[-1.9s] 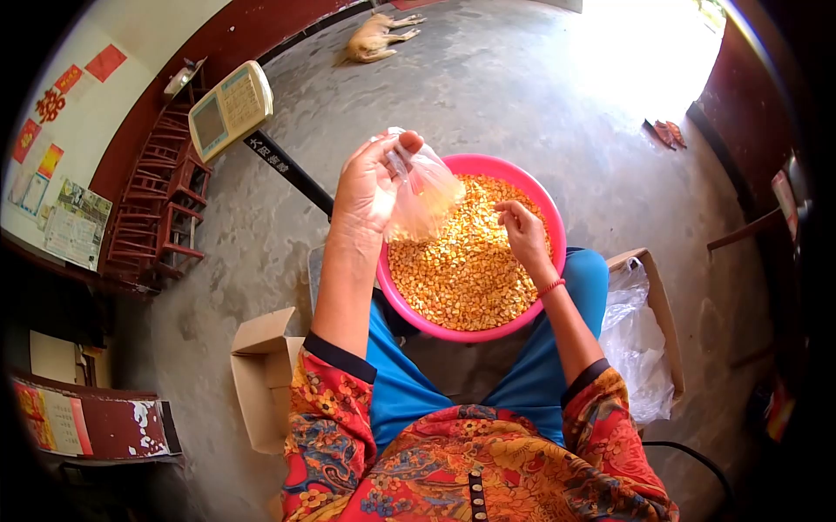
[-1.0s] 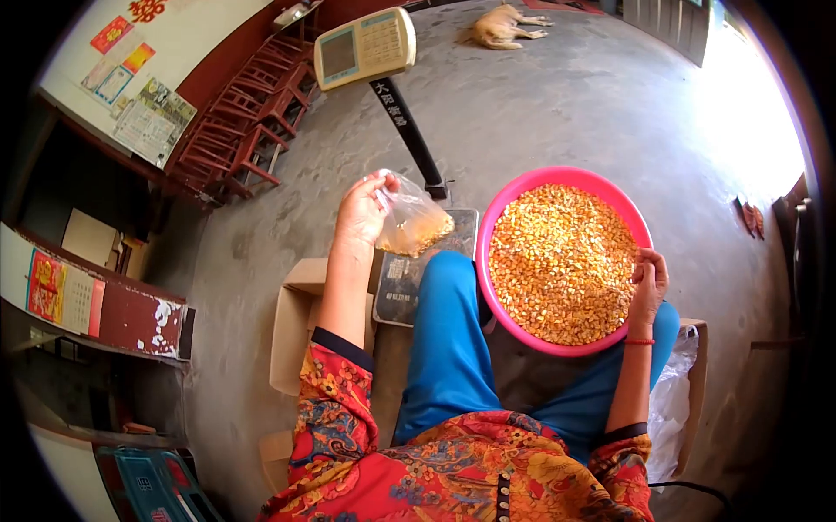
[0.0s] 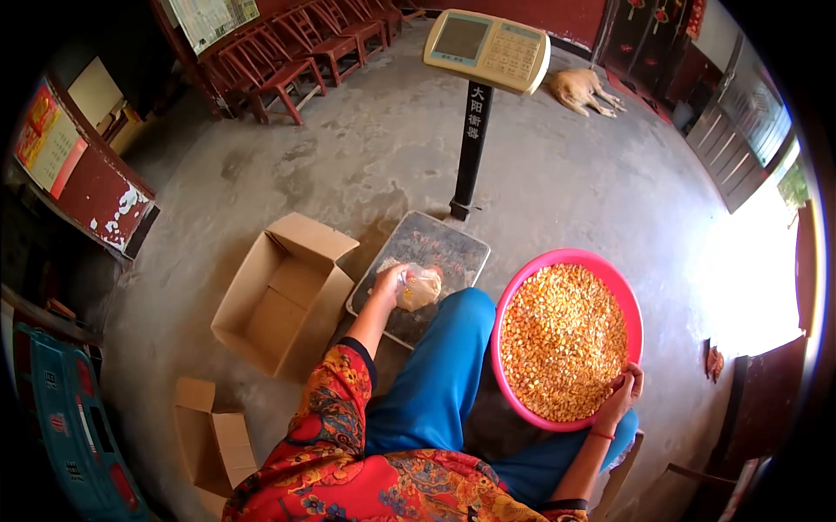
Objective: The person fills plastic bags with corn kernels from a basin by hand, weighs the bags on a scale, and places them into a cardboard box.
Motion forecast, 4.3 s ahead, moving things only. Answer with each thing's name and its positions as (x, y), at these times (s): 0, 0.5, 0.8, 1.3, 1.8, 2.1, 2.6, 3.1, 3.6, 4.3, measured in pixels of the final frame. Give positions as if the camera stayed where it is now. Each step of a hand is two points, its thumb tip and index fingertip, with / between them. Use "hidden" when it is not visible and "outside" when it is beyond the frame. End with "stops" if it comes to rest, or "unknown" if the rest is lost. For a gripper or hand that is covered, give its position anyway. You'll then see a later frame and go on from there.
small knotted plastic bag of corn: (418, 287) (410, 290) (414, 290) (419, 290) (410, 278) (334, 269) (292, 274) (299, 289) (305, 302) (305, 302)
large open cardboard box: (282, 296) (282, 296) (282, 296) (282, 296) (282, 296) (282, 296) (282, 296) (282, 296) (279, 304) (311, 349)
left hand: (405, 263)/(407, 266) (372, 284)/(377, 291) (389, 278)/(395, 284) (409, 282)/(394, 280) (387, 258)/(388, 257) (293, 230)/(297, 222) (256, 242)/(255, 239) (320, 296)/(315, 294) (305, 323)/(301, 325) (321, 330)/(323, 327)
right hand: (631, 370)/(629, 365) (631, 371)/(630, 365) (631, 371)/(629, 366) (628, 370)/(627, 364) (630, 368)/(628, 362) (628, 368)/(627, 362) (630, 371)/(628, 366) (623, 376)/(620, 370) (628, 387)/(625, 380) (620, 384)/(619, 377)

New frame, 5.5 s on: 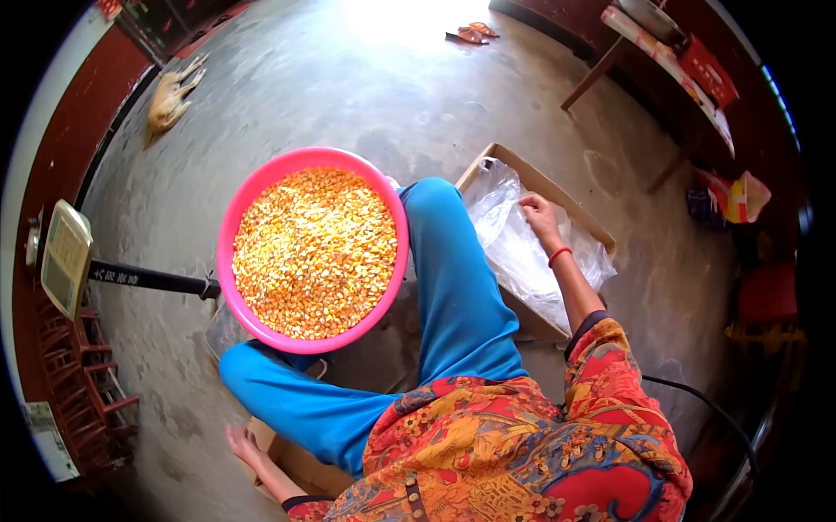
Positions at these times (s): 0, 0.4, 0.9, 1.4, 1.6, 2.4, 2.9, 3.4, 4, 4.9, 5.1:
clear plastic bag with handles: (494, 202) (495, 202) (492, 173) (322, 312) (349, 359) (285, 299) (278, 280) (258, 277) (277, 291) (282, 333) (283, 329)
left hand: (236, 428)/(228, 424) (215, 347)/(202, 334) (231, 346)/(216, 332) (301, 340)/(294, 319) (316, 356)/(313, 334) (197, 325)/(201, 313) (265, 337)/(254, 319) (263, 328)/(254, 318) (276, 346)/(267, 331) (240, 360)/(246, 354) (225, 367)/(228, 364)
right hand: (525, 208)/(519, 204) (490, 240)/(488, 234) (508, 153)/(507, 166) (322, 357)/(288, 337) (327, 324)/(299, 288) (308, 230)/(299, 229) (295, 215)/(288, 199) (307, 283)/(291, 285) (335, 267)/(290, 253) (332, 304)/(310, 298) (346, 293)/(339, 290)

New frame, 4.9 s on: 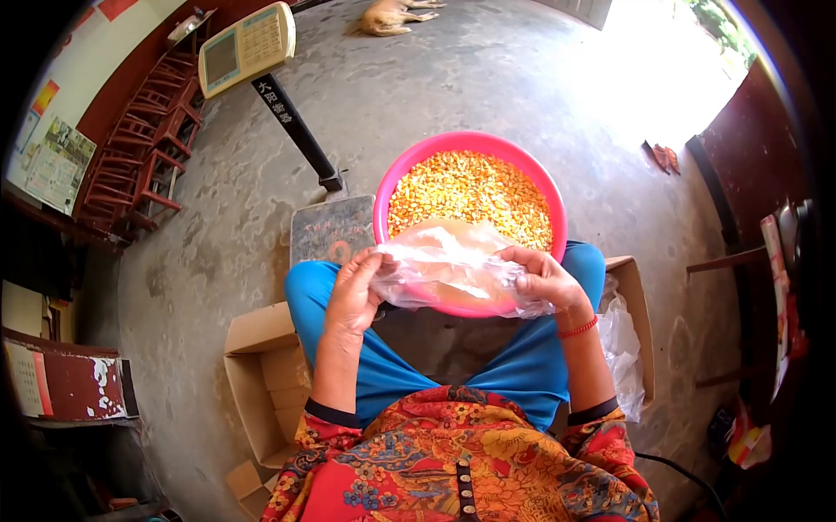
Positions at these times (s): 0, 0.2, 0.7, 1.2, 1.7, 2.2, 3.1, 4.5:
clear plastic bag with handles: (451, 268) (446, 265) (449, 254) (457, 196) (452, 177) (448, 179) (445, 171) (447, 169)
left hand: (378, 256)/(388, 257) (361, 251)/(369, 251) (384, 222)/(403, 242) (413, 148)/(432, 163) (403, 154)/(405, 130) (393, 162)/(402, 145) (396, 170)/(397, 140) (516, 251)/(535, 231)
right hand: (514, 278)/(496, 261) (506, 279)/(497, 272) (498, 246)/(491, 238) (460, 170)/(451, 165) (468, 188)/(468, 146) (458, 193)/(452, 181) (415, 269)/(372, 237) (442, 202)/(444, 201)

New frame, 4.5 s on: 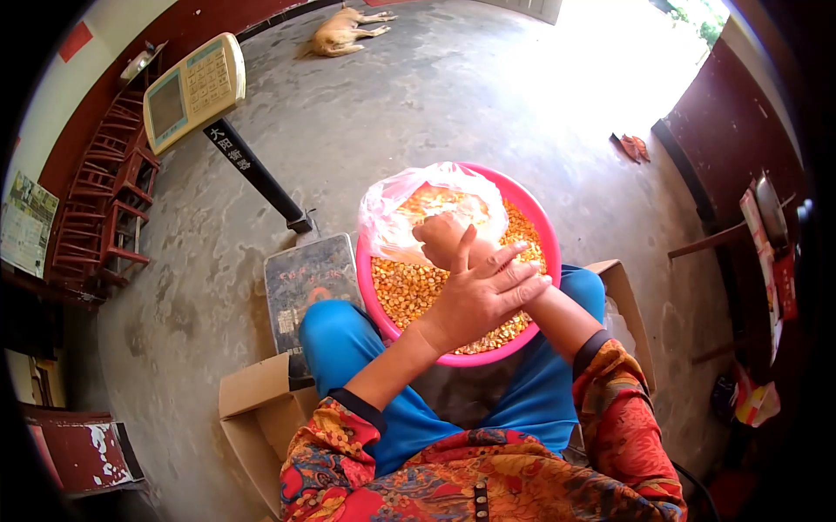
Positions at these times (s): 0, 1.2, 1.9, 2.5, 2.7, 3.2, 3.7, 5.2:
clear plastic bag with handles: (428, 209) (431, 217) (441, 232) (438, 236) (438, 232) (433, 217) (433, 210) (430, 218)
left hand: (523, 307)/(543, 285) (433, 236)/(404, 184) (382, 233)/(383, 200) (399, 227)/(402, 209) (411, 238)/(390, 200) (414, 230)/(380, 197) (405, 226)/(386, 202) (401, 239)/(391, 196)
right hand: (427, 246)/(429, 245) (429, 212)/(424, 215) (439, 243)/(420, 232) (435, 231)/(416, 213) (448, 217)/(438, 213) (472, 263)/(481, 235) (486, 230)/(484, 234) (468, 186)/(459, 181)

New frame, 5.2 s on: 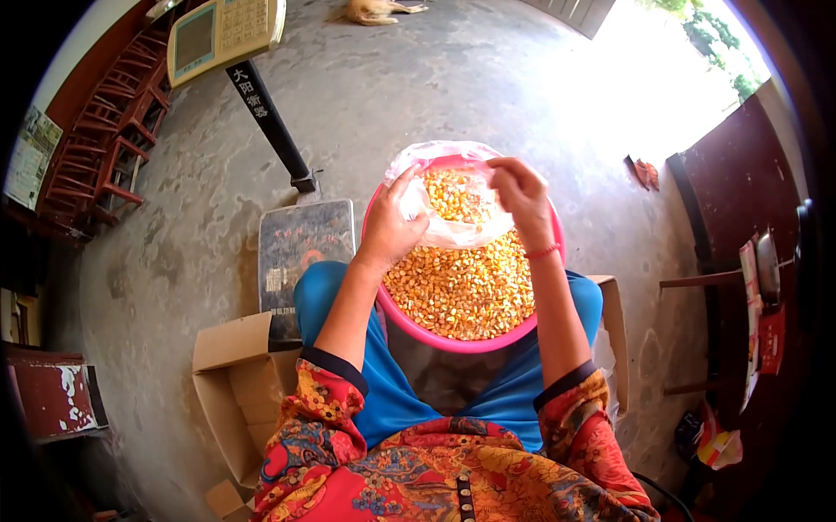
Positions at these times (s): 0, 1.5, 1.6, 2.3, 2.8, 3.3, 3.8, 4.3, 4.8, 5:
right hand: (496, 172)/(488, 165) (539, 169)/(529, 178) (516, 150)/(508, 162) (472, 192)/(465, 186) (511, 217)/(513, 201) (490, 233)/(491, 224) (531, 207)/(523, 209) (448, 164)/(437, 166) (445, 182)/(441, 181) (464, 176)/(456, 178)

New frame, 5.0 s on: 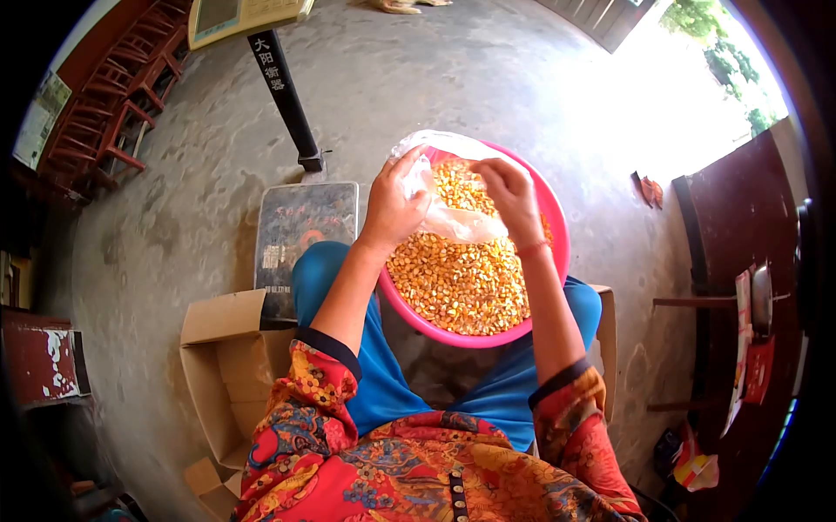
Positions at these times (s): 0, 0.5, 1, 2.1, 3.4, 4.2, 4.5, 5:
clear plastic bag with handles: (456, 188) (468, 188) (469, 187) (461, 184) (467, 186) (463, 186) (458, 185) (471, 180)
right hand: (483, 170)/(474, 170) (496, 238)/(500, 220) (499, 226)/(500, 222) (475, 168)/(469, 163) (493, 233)/(496, 227) (524, 150)/(511, 154) (468, 160)/(455, 159) (467, 194)/(459, 189)

